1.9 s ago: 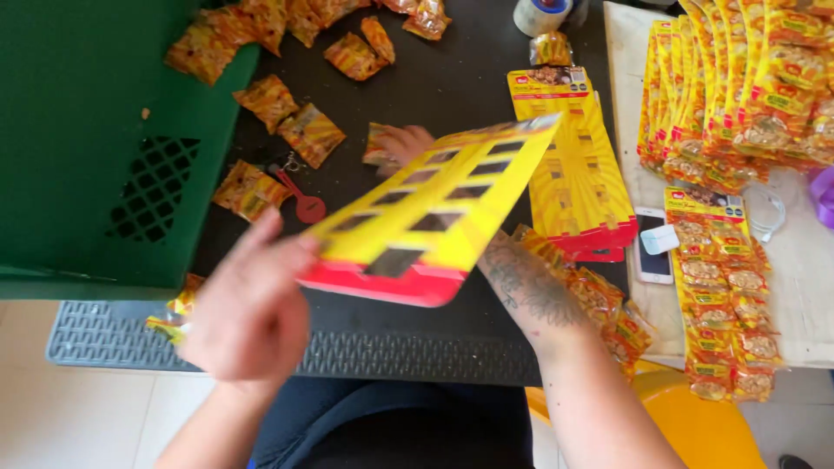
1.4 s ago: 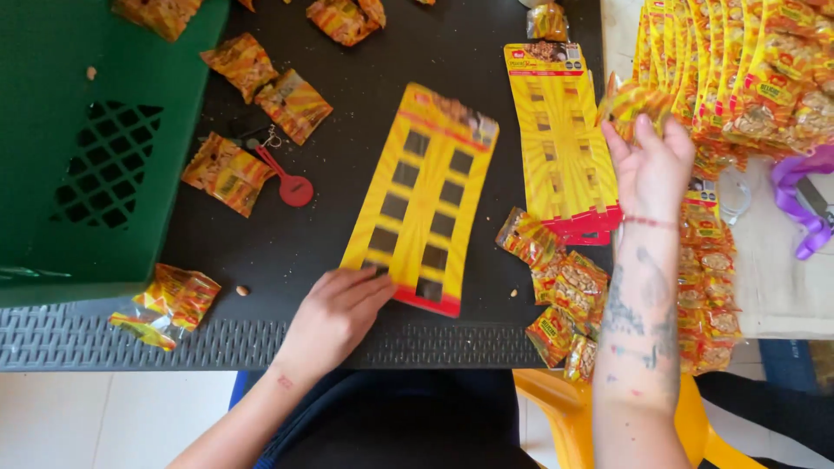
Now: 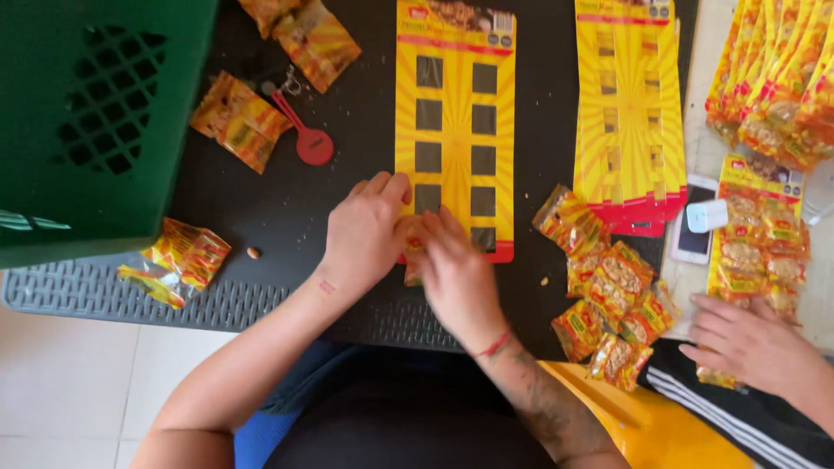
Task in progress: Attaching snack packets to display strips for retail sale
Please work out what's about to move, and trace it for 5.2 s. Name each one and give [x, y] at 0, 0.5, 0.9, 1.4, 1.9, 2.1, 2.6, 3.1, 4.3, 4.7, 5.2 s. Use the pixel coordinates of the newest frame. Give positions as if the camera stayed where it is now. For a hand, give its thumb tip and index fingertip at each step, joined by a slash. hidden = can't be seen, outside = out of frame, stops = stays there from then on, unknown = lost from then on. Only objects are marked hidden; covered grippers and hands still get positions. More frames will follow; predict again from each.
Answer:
orange peanut packet: [417, 250] [432, 271] stops
orange peanut packet: [267, 10] [374, 126] [446, 205] [460, 236] [434, 245] [425, 219] [420, 231] stops
orange peanut packet: outside outside outside outside outside outside outside [458, 126] [434, 204] [430, 208] [419, 193]
left hand: [406, 210]/[401, 196] outside [439, 181]/[424, 171] [441, 243]/[424, 212] [429, 221]/[433, 197] [413, 190]/[408, 162] outside [426, 103]/[428, 108] [417, 172]/[421, 138] [443, 185]/[446, 160] [398, 106]/[389, 65]
right hand: [414, 245]/[422, 217] [403, 277]/[420, 226] [431, 210]/[447, 189] [488, 221]/[479, 219] [437, 218]/[442, 207] [440, 187]/[441, 186] [391, 206]/[404, 192] [451, 143]/[465, 123] [439, 171]/[443, 160] [451, 79]/[454, 76] outside

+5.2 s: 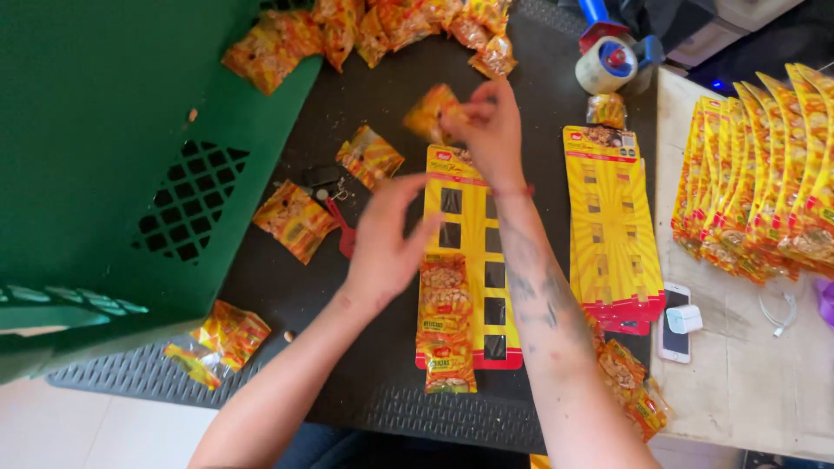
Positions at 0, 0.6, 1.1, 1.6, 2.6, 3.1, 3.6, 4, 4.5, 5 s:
orange peanut packet: [434, 115] [456, 213] [457, 241] [470, 241] [447, 253] [445, 250] stops
orange peanut packet: [494, 56] [494, 56] [494, 56] [494, 56] [494, 56] [494, 56] [454, 175] [450, 207] [440, 214] [459, 192]
left hand: [436, 221]/[431, 190] [447, 227]/[434, 229] [452, 253]/[442, 227] [421, 223]/[432, 186] [430, 223]/[425, 223] [474, 288]/[472, 237] [448, 225]/[424, 165] [413, 200]/[435, 204] [419, 208]/[397, 192] [428, 209]/[422, 197]
right hand: [445, 120]/[469, 105] [476, 205]/[482, 192] [456, 224]/[469, 205] [477, 202]/[489, 188] [454, 225]/[456, 215] [482, 120]/[481, 102] [475, 163]/[489, 150] [473, 218]/[497, 223] [473, 193]/[475, 185] [493, 172]/[493, 173]

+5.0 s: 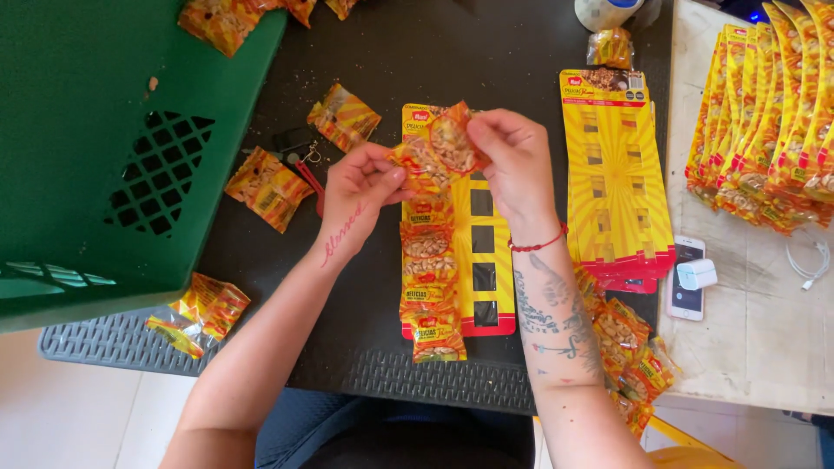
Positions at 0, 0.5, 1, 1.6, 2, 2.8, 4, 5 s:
orange peanut packet: [437, 149] [420, 163] [422, 173] stops
orange peanut packet: hidden hidden outside [505, 11] [537, 102] [472, 370] [472, 351] [472, 351]
orange peanut packet: outside outside outside [483, 66] [538, 101] stops
orange peanut packet: hidden hidden hidden hidden hidden hidden [556, 287] [480, 307]
left hand: [404, 169]/[398, 157] [403, 169]/[401, 157] [452, 253]/[448, 189] [442, 253]/[445, 202] [457, 237]/[444, 177] [462, 353]/[460, 351] [511, 308]/[530, 299] [457, 253]/[461, 252]
right hand: [472, 124]/[473, 125] [420, 139]/[432, 121] outside [510, 16]/[526, 11] [560, 94]/[588, 79] [488, 350]/[508, 322] [537, 305]/[528, 278] [491, 275]/[498, 269]

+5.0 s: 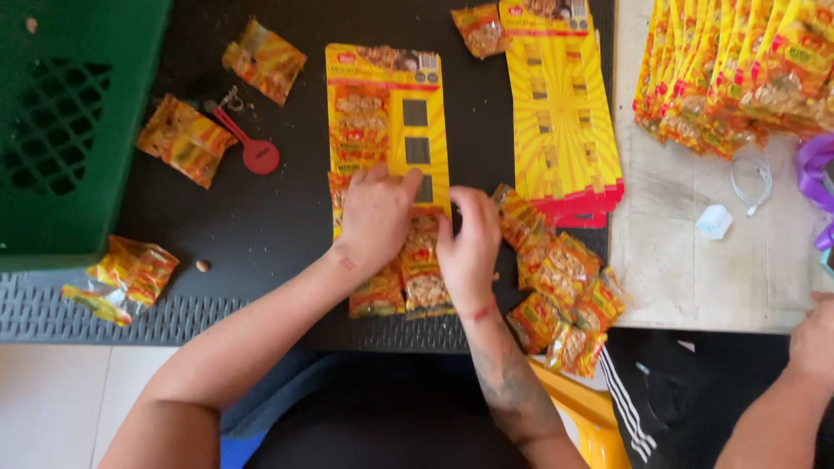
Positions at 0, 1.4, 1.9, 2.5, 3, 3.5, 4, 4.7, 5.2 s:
orange peanut packet: hidden [429, 243] [415, 268] [420, 258] [418, 201] [421, 195] [414, 204] stops
orange peanut packet: outside outside outside outside outside outside outside [432, 169] [445, 170]
left hand: [405, 196]/[409, 195] [436, 226]/[431, 227] [435, 223]/[409, 227] [411, 272]/[406, 257] [407, 171]/[405, 162] [402, 159]/[411, 149] outside [407, 169]/[406, 168] [399, 174]/[406, 179]
right hand: [439, 214]/[445, 206] [446, 261]/[433, 269] [417, 281]/[430, 249] [423, 259]/[434, 251] [443, 179]/[455, 173] [448, 162]/[454, 167] [402, 194]/[405, 191] [446, 184]/[435, 193] [468, 175]/[472, 170]

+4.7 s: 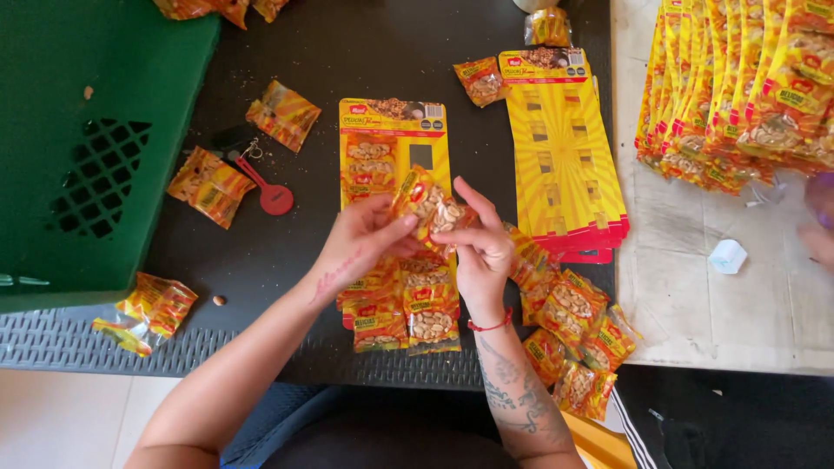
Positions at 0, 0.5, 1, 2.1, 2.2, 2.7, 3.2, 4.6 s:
orange peanut packet: [433, 212] [447, 211] [415, 192] hidden hidden hidden hidden [419, 207]
orange peanut packet: hidden hidden hidden [406, 195] [417, 190] [411, 202] [404, 193] [420, 166]
left hand: [411, 211]/[411, 209] [404, 215]/[411, 220] [331, 195]/[339, 198] [395, 194]/[390, 170] [372, 169]/[392, 170] [404, 204]/[395, 185] [404, 226]/[392, 190] [362, 174]/[360, 164]
right hand: [448, 225]/[436, 234] [472, 214]/[476, 210] [431, 170]/[426, 151] [430, 196]/[429, 192] [439, 195]/[442, 205] [426, 192]/[426, 182] [431, 196]/[443, 193] [428, 163]/[447, 160]

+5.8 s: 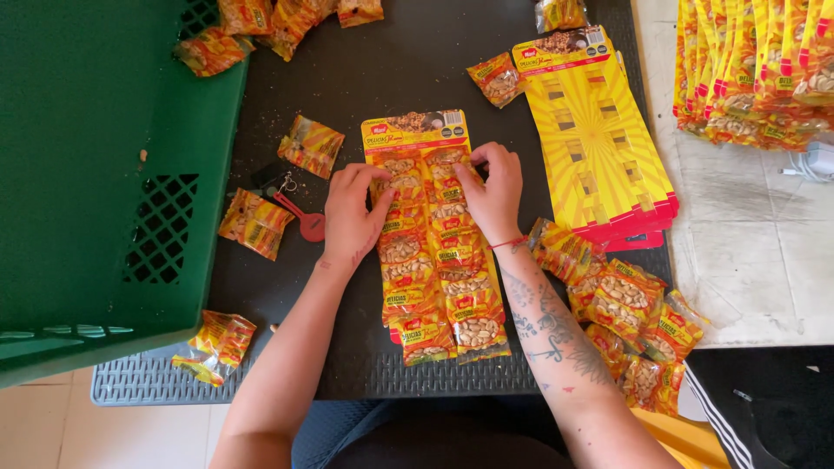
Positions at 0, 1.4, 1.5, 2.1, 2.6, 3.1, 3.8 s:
right hand: [454, 167]/[472, 161] [457, 165]/[474, 162] [457, 165]/[473, 162] [457, 165]/[473, 162] [456, 165]/[473, 161] [413, 206]/[426, 162] [413, 207]/[425, 158]

